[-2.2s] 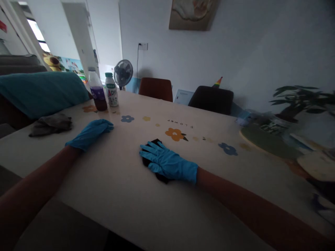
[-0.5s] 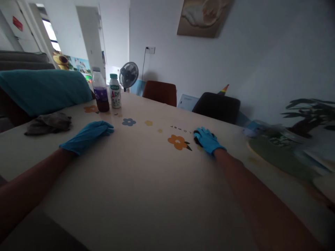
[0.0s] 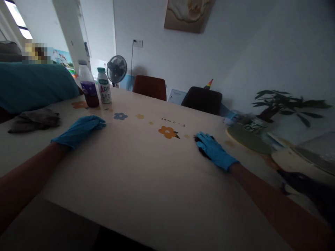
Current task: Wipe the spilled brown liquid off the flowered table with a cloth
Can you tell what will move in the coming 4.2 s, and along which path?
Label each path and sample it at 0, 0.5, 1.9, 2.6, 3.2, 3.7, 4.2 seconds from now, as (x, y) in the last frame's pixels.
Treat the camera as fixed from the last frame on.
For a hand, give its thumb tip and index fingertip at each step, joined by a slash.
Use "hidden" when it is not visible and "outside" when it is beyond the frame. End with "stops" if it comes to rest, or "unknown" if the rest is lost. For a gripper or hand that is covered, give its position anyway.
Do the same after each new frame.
black cloth: (205, 146) (205, 169) (153, 123) (199, 137) (210, 166) (186, 144) (140, 130)
right hand: (198, 142)/(195, 135) (193, 167)/(188, 152) (146, 119)/(147, 115) (189, 134)/(190, 128) (201, 160)/(199, 149) (177, 141)/(177, 133) (131, 127)/(134, 120)

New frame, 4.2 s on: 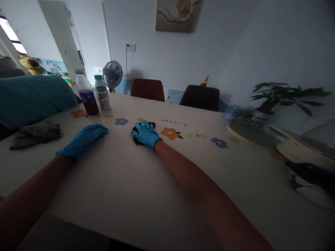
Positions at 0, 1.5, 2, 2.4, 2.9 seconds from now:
black cloth: (142, 134) (210, 140) (212, 172) (169, 171) (131, 141)
right hand: (133, 132)/(135, 125) (203, 138)/(201, 132) (201, 174)/(192, 158) (159, 177)/(150, 161) (121, 141)/(118, 132)

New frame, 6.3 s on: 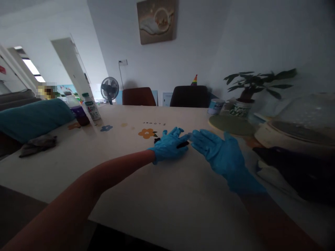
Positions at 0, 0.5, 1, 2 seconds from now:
black cloth: (178, 144) (149, 135) (128, 128) (187, 153)
left hand: (187, 147)/(189, 138) (157, 137)/(159, 134) (142, 122)/(141, 121) (211, 169)/(217, 165)
right hand: (220, 129)/(202, 131) (219, 135)/(199, 131) (238, 129)/(218, 126) (259, 125)/(231, 120)

